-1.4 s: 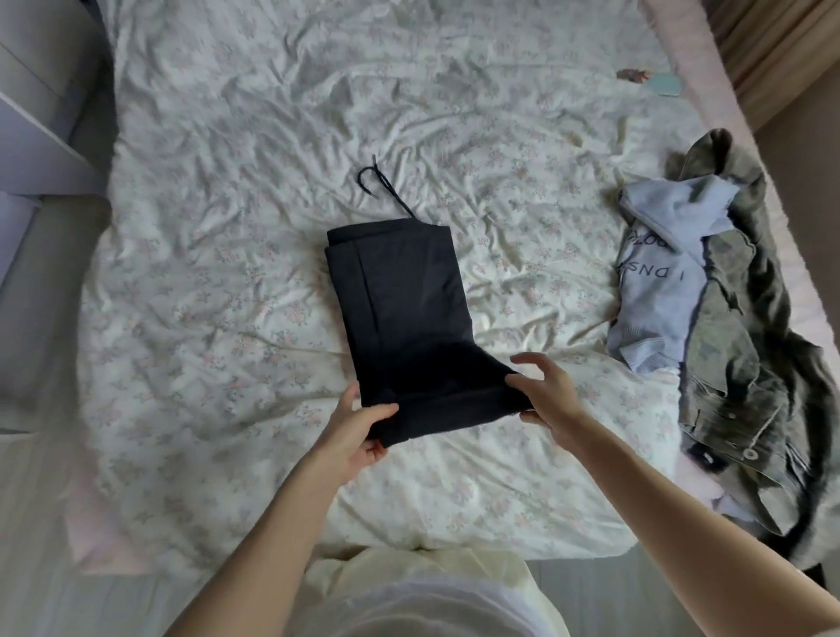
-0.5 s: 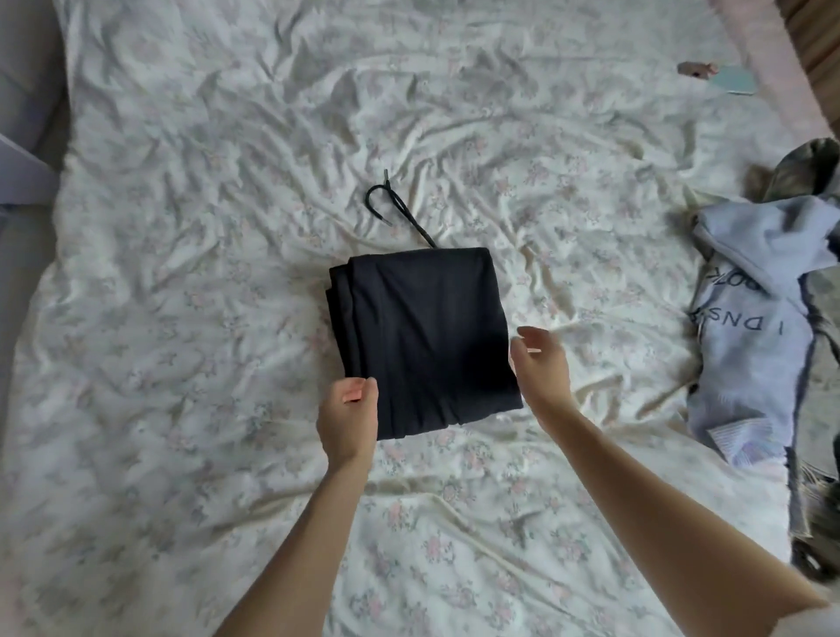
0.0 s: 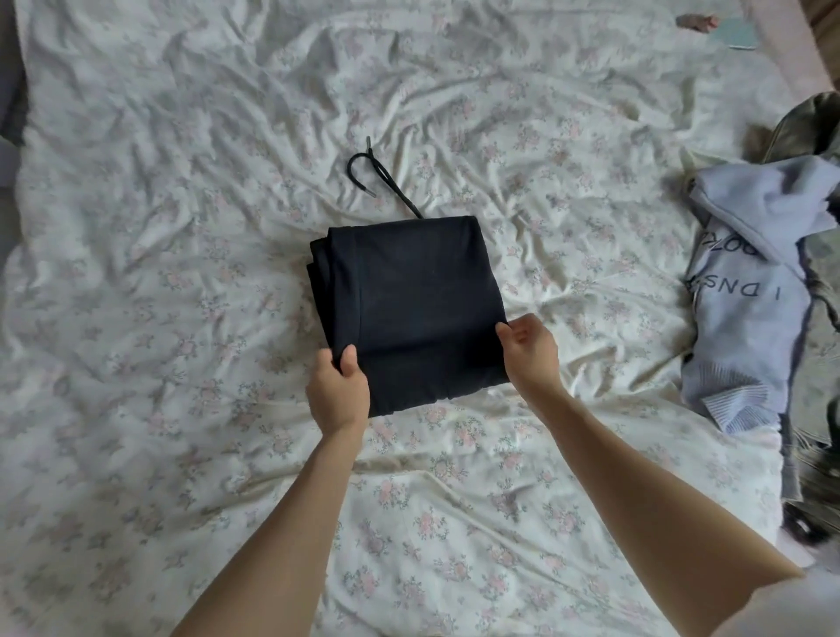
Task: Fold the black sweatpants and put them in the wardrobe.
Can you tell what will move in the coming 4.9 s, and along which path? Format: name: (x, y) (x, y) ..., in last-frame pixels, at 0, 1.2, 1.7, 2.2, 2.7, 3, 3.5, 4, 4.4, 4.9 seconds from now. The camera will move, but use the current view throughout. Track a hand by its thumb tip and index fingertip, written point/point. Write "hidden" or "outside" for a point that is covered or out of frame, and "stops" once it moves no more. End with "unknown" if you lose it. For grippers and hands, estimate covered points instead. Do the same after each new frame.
black sweatpants: (412, 313) (406, 321) (410, 319) (404, 303) (450, 315) (446, 303) hidden hidden hidden hidden
left hand: (342, 346)/(343, 371) (399, 295)/(401, 257) (410, 264)/(386, 233) (402, 266)/(393, 266) (422, 290)/(412, 275) (408, 278)/(397, 274) unknown
right hand: (501, 322)/(502, 332) (429, 319)/(431, 286) (436, 369)/(490, 347) (439, 336)/(493, 284) (505, 337)/(553, 306) (524, 306)/(555, 266) unknown

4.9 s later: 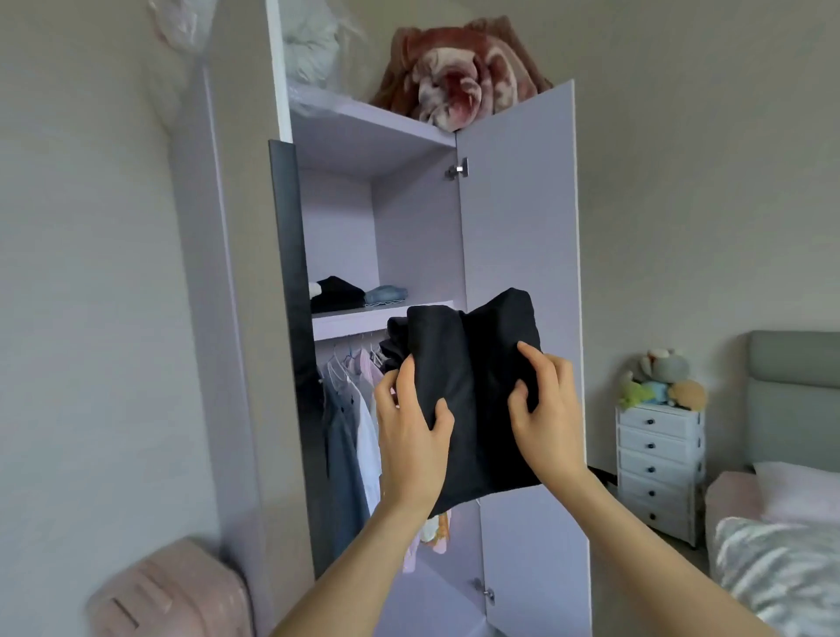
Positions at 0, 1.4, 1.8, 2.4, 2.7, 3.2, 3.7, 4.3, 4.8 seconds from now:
black sweatpants: (469, 398) (360, 245) (325, 278) (335, 273) (335, 273) (335, 273) hidden hidden hidden
left hand: (441, 399)/(412, 358) (336, 236)/(326, 221) (299, 267)/(279, 254) (313, 278)/(299, 267) (326, 295)/(318, 283) (356, 418)/(336, 406) outside unknown
right hand: (521, 385)/(520, 346) (385, 237)/(384, 223) (342, 270)/(337, 265) (348, 286)/(346, 277) (360, 287)/(354, 281) (375, 410)/(361, 400) (414, 636)/outside unknown

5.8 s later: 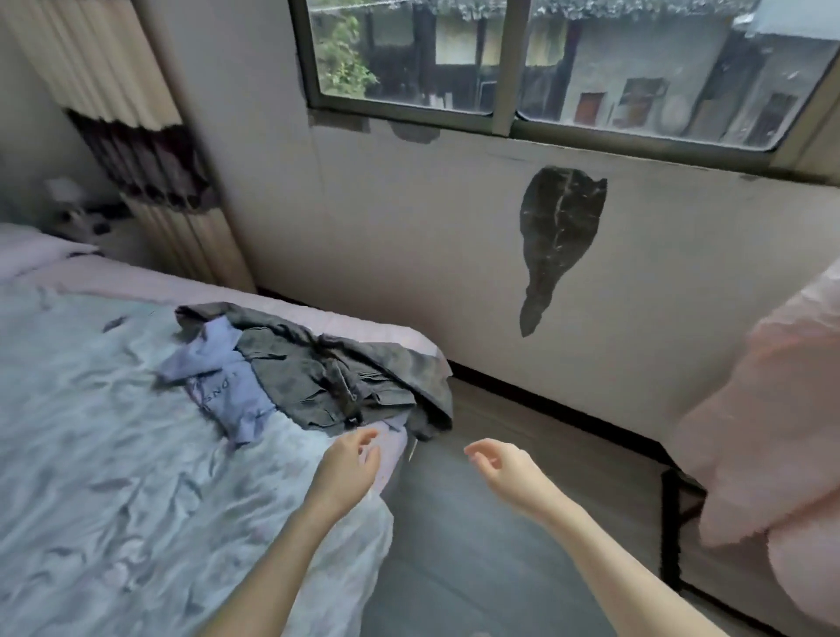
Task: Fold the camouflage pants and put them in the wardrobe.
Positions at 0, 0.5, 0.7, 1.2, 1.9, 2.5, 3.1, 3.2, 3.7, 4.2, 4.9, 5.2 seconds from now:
camouflage pants: (328, 373) (328, 373) (328, 373) (311, 371) (349, 352) (523, 456) (469, 556) (486, 566) outside outside outside outside
left hand: (374, 448)/(378, 434) (320, 418)/(310, 396) (306, 429)/(311, 400) (315, 397)/(309, 404) (338, 335)/(339, 340) (457, 291)/(469, 313) (411, 298)/(442, 311) (430, 300)/(459, 311) outside/(610, 446) outside outside outside
right hand: (477, 454)/(463, 451) (398, 400)/(390, 385) (378, 402)/(384, 388) (392, 395)/(400, 406) (445, 337)/(445, 344) (696, 437)/(667, 438) outside outside outside unknown

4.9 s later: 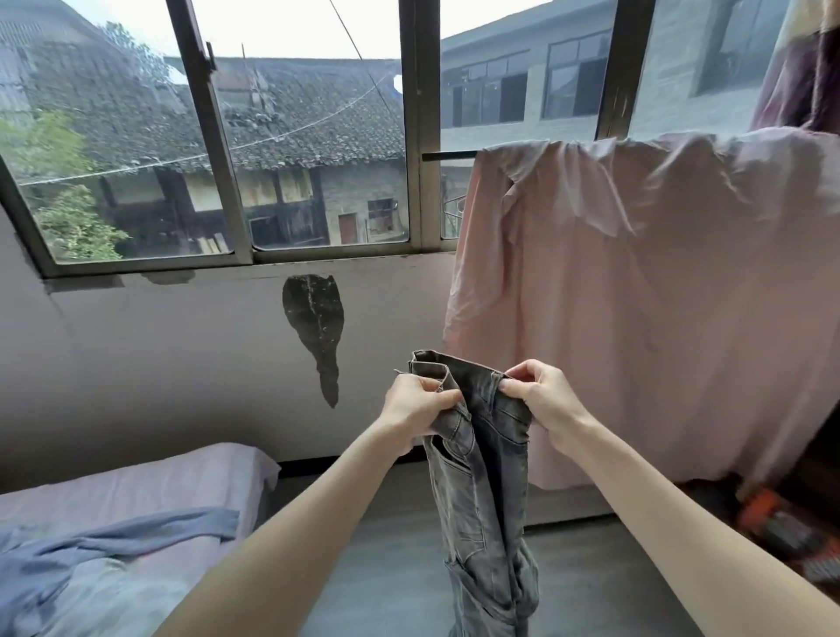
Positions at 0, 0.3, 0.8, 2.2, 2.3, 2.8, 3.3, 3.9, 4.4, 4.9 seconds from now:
camouflage pants: (479, 493) (468, 489) (441, 509) (423, 500) (419, 495) (416, 480) (306, 494) outside outside outside
left hand: (459, 397)/(458, 404) (421, 384)/(422, 402) (436, 390)/(433, 381) (386, 381)/(366, 324) (385, 410)/(380, 339) (402, 358)/(391, 360) (216, 376)/(204, 397) outside outside outside
right hand: (497, 383)/(499, 382) (490, 365)/(495, 363) (449, 376)/(452, 376) (435, 354)/(412, 348) (430, 350)/(409, 343) (448, 351)/(439, 340) (268, 333)/(262, 330) outside outside outside

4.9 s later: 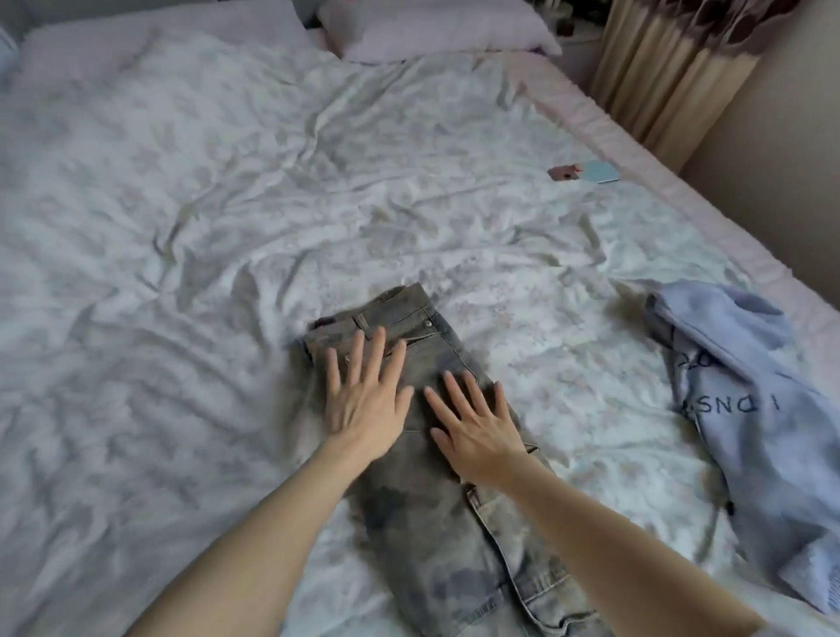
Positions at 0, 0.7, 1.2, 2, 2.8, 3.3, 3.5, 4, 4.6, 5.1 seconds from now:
camouflage pants: (440, 493) (440, 493) (444, 450) (477, 503) outside (539, 624) (528, 594) (531, 565) (553, 619) outside
left hand: (410, 379)/(397, 331) (391, 359)/(391, 337) (388, 360)/(354, 303) (393, 391)/(387, 363) outside/(510, 618) (442, 481)/(416, 437) (441, 508)/(423, 476) (442, 461)/(418, 389) (409, 441)/(404, 411) outside
right hand: (429, 424)/(425, 382) (414, 364)/(410, 335) (391, 337)/(371, 288) (452, 370)/(427, 346) outside/(539, 586) (508, 437)/(470, 392) (506, 468)/(454, 413) (509, 383)/(496, 387) (558, 413)/(540, 382) outside

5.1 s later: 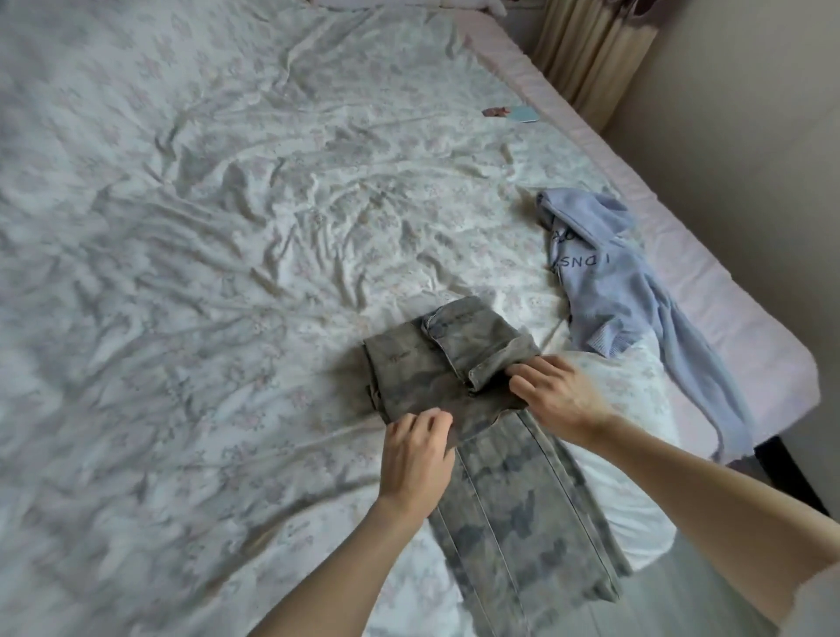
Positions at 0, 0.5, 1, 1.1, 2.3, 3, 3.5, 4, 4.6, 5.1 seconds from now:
camouflage pants: (492, 453) (494, 464) (474, 435) (472, 433) (443, 362) (442, 386) (442, 383) (446, 378) (387, 420) (392, 418)
left hand: (451, 473)/(446, 441) (430, 405)/(430, 392) (426, 379)/(422, 349) (425, 382)/(419, 353) (442, 465)/(446, 432) (429, 399)/(415, 366) (445, 343)/(421, 309) (443, 330)/(441, 327) (334, 411)/(318, 413) (336, 402)/(314, 397)
right hand: (529, 395)/(519, 393) (535, 414)/(517, 408) (474, 342)/(434, 317) (469, 350)/(433, 324) (514, 428)/(504, 405) (489, 403)/(495, 369) (483, 420)/(534, 421) (479, 411)/(538, 420) (442, 403)/(475, 365) (449, 395)/(474, 365)

